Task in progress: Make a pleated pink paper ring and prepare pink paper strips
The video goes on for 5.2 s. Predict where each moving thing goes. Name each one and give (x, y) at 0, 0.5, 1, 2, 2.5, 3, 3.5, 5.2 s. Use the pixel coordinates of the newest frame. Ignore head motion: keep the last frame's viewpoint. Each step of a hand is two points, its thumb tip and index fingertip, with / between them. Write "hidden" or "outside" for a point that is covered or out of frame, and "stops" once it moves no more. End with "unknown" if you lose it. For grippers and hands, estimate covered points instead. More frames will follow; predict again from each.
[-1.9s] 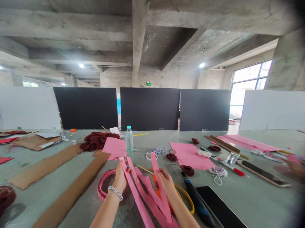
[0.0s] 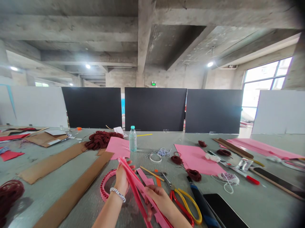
right hand: (144, 186)/(145, 196) (145, 185)/(146, 194) (151, 185)/(154, 200) (150, 191)/(149, 202) (150, 192)/(150, 203) (151, 193)/(150, 203) (148, 195)/(149, 205) (150, 191)/(147, 195)

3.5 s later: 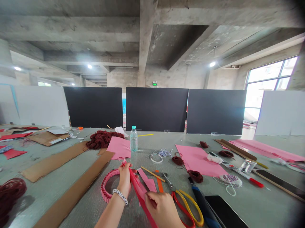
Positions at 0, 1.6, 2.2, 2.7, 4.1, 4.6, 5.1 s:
bunch of pink paper strips: (142, 192) (142, 187) (142, 187) (134, 189) (160, 181) (163, 185) (159, 178)
left hand: (130, 162)/(128, 164) (126, 160)/(135, 166) (134, 162)/(133, 167) (118, 153)/(118, 161) unknown
right hand: (149, 196)/(150, 206) (151, 192)/(148, 196) (149, 190)/(147, 189) (143, 209)/(137, 194) (174, 172)/(175, 149) (171, 161)/(171, 154) (168, 141)/(167, 138)

